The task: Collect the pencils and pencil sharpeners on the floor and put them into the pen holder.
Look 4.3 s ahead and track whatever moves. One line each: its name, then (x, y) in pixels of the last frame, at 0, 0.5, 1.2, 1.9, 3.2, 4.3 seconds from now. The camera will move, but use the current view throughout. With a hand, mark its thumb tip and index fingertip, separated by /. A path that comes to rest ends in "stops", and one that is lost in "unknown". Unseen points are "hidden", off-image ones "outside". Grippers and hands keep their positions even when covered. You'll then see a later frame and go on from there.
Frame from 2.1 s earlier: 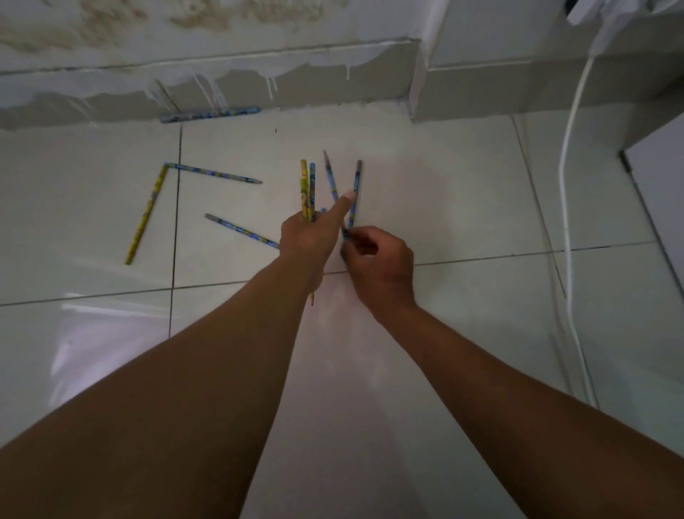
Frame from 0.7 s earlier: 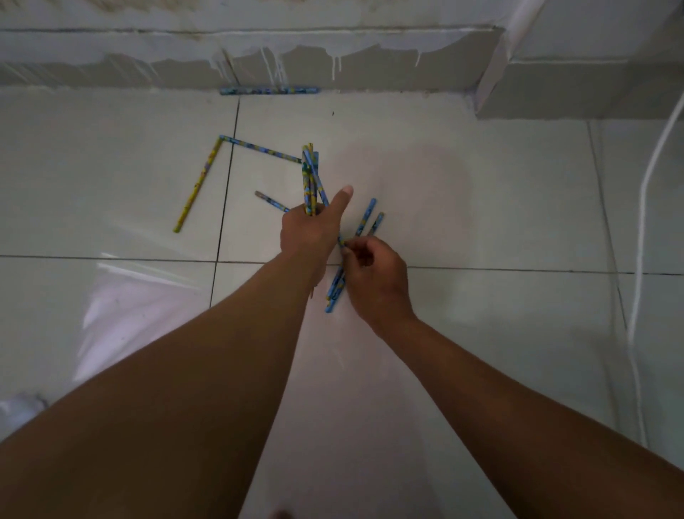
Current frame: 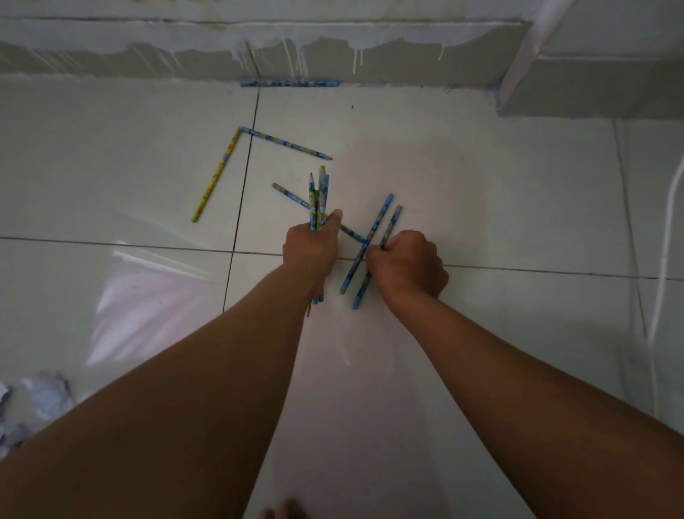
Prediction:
bundle of blue and yellow pencils: (318, 227) (324, 223) (294, 223) (282, 219) (242, 156) (195, 143)
blue patterned pencil: (377, 257) (356, 242) hidden hidden hidden hidden
blue patterned pencil: (368, 243) (368, 243) (368, 242) (298, 237) hidden hidden
blue patterned pencil: (316, 212) (316, 212) (316, 212) (316, 212) (261, 168) hidden
left hand: (341, 204)/(336, 236) (368, 198)/(356, 225) (311, 194)/(315, 228) (306, 187)/(306, 218) (252, 118)/(259, 154) (220, 111)/(217, 144)
right hand: (379, 245)/(390, 246) (353, 236)/(353, 238) (365, 247)/(376, 246) (325, 233)/(321, 236) (288, 181)/(280, 186) (282, 139)/(287, 138)

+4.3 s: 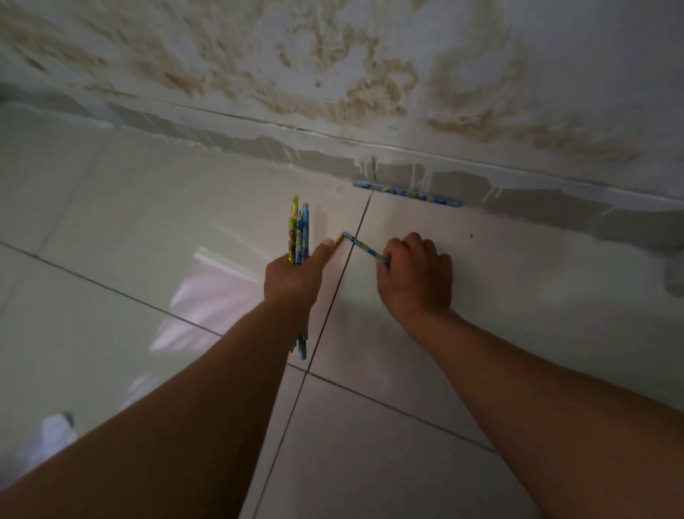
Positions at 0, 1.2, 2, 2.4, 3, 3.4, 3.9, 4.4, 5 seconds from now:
bundle of blue and yellow pencils: (299, 264) (246, 289) (300, 231) (316, 229) (303, 233) (270, 210) hidden hidden hidden
yellow patterned pencil: (335, 246) (317, 287) (330, 250) (339, 252) (330, 259) (339, 293) hidden hidden hidden
blue patterned pencil: (407, 194) (407, 194) (407, 194) (401, 193) (345, 230) (341, 273) hidden hidden hidden
left hand: (332, 235)/(320, 267) (248, 260)/(264, 272) (315, 194)/(315, 228) (330, 192)/(329, 228) (336, 178)/(324, 223) (344, 138)/(332, 193) unknown
right hand: (386, 260)/(390, 257) (314, 287)/(306, 283) (375, 221)/(371, 213) (405, 214)/(398, 198) (345, 220)/(339, 222) (348, 188)/(316, 195) unknown

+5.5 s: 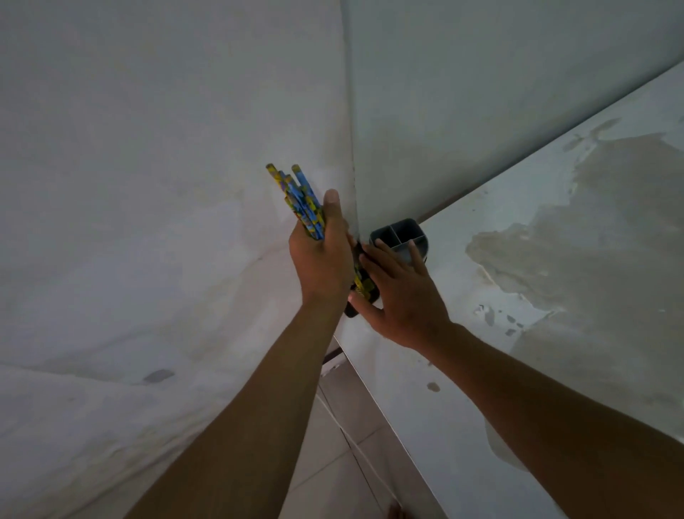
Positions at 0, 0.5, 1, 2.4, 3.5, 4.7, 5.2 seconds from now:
bundle of blue and yellow pencils: (316, 227) (316, 221) (334, 247) (350, 252) hidden hidden (355, 251)
blue patterned pencil: hidden hidden hidden hidden (267, 510) (306, 471) (236, 402)
left hand: (327, 196)/(344, 233) (333, 186)/(342, 219) (358, 221)/(342, 226) (339, 248)/(324, 223) (266, 490)/(264, 468) (300, 473)/(300, 472) (244, 411)/(240, 401)
right hand: (351, 287)/(362, 258) (351, 288)/(365, 255) (349, 288)/(362, 255) (352, 282)/(365, 251) (279, 477)/(283, 457) (313, 469)/(311, 465) (272, 419)/(279, 387)

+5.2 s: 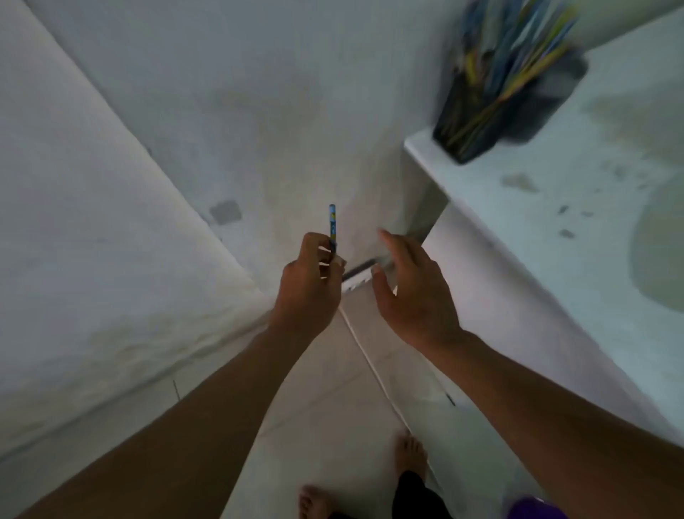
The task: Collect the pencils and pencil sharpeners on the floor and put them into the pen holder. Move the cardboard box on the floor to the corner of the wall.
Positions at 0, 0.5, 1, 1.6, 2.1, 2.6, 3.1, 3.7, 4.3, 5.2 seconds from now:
blue patterned pencil: (332, 242) outside outside hidden hidden hidden hidden hidden hidden hidden
left hand: (336, 258)/(331, 247) outside (527, 18)/(529, 5) (557, 11)/outside outside unknown
right hand: (377, 263)/(383, 230) (532, 102)/(570, 66) (509, 83)/(531, 39) (519, 76)/(562, 26) outside unknown

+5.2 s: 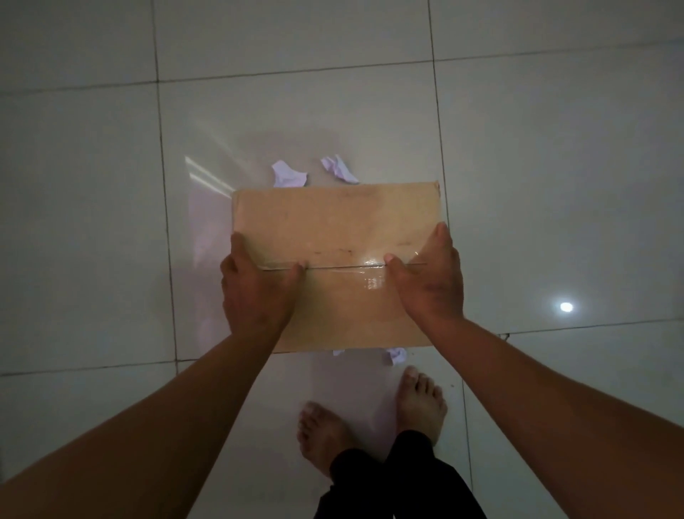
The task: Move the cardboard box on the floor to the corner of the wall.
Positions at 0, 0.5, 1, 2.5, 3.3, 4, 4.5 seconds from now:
brown cardboard box: (338, 268) (338, 127) hidden outside outside (27, 29) outside
left hand: (305, 259)/(237, 231) outside unknown
right hand: (390, 252)/(446, 220) outside unknown

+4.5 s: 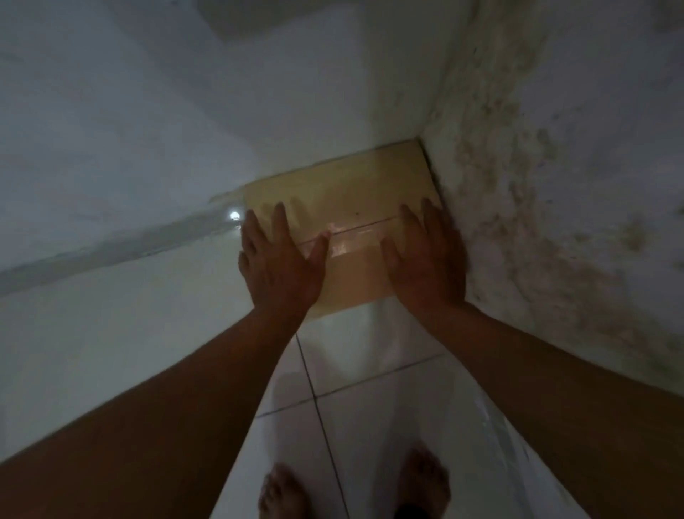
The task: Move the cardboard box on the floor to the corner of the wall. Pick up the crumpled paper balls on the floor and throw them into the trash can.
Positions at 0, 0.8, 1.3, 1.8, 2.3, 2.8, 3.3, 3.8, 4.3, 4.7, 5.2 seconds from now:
brown cardboard box: (342, 228) (367, 228) (367, 228) (367, 228) (367, 228) (367, 228) (367, 228) (367, 228) (367, 228) (367, 228) hidden

